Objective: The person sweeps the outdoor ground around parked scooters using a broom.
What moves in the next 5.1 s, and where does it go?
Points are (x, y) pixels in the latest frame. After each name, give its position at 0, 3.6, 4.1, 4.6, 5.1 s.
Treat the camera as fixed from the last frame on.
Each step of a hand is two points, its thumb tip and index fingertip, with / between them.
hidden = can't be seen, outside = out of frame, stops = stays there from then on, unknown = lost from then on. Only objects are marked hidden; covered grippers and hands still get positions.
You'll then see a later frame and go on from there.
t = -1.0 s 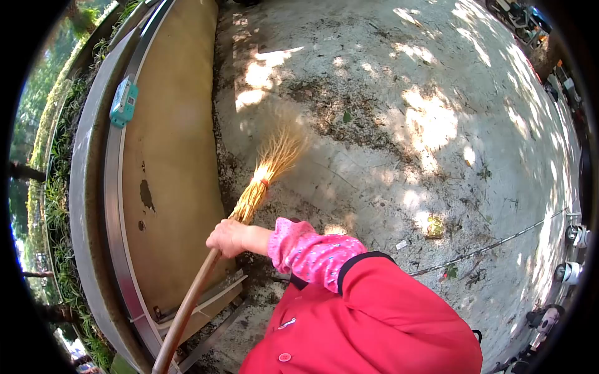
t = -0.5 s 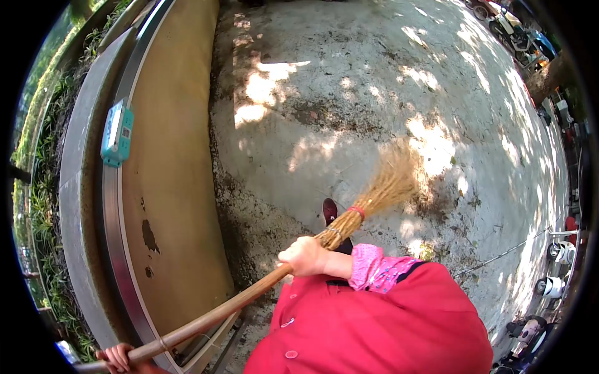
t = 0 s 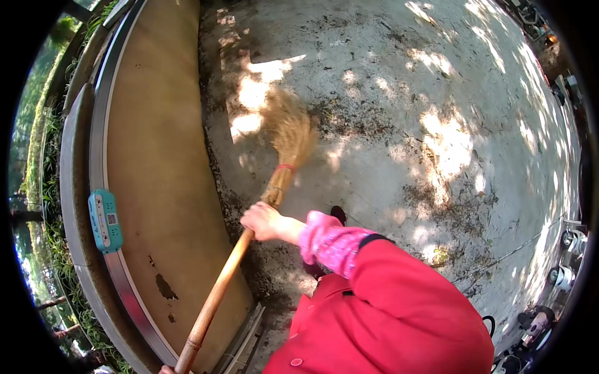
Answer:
straw broom with bamboo handle: (265, 206) hidden outside outside outside

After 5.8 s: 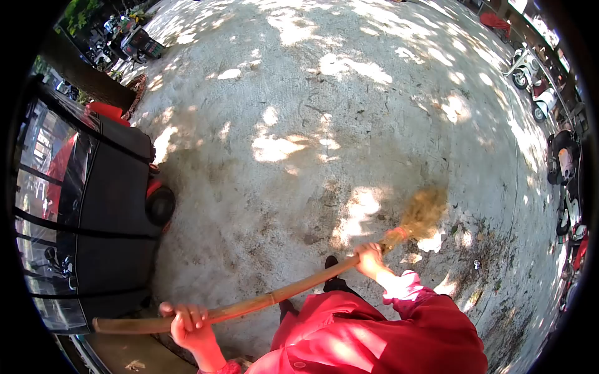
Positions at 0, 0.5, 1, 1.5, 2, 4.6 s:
straw broom with bamboo handle: (346, 265) (239, 179) (226, 128) (222, 64) (322, 65) hidden
left hand: (178, 317)/(170, 312) (90, 355)/(90, 353) (106, 155)/(104, 153) (74, 167)/(72, 167) (195, 45)/(194, 39) unknown
right hand: (351, 260)/(358, 255) (246, 198)/(248, 190) (269, 154)/(269, 150) (224, 96)/(222, 89) (336, 111)/(335, 105) unknown

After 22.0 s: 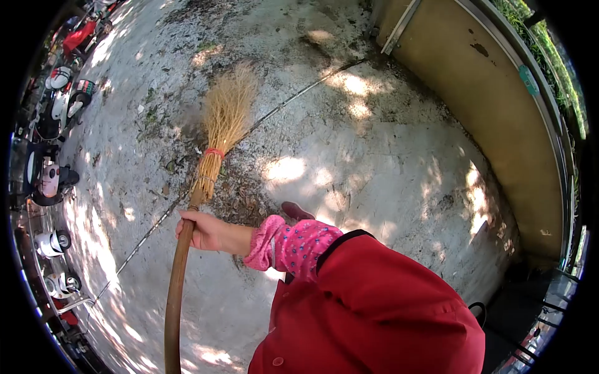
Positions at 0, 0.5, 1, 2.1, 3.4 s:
straw broom with bamboo handle: hidden (278, 140) (282, 39) hidden (330, 129)

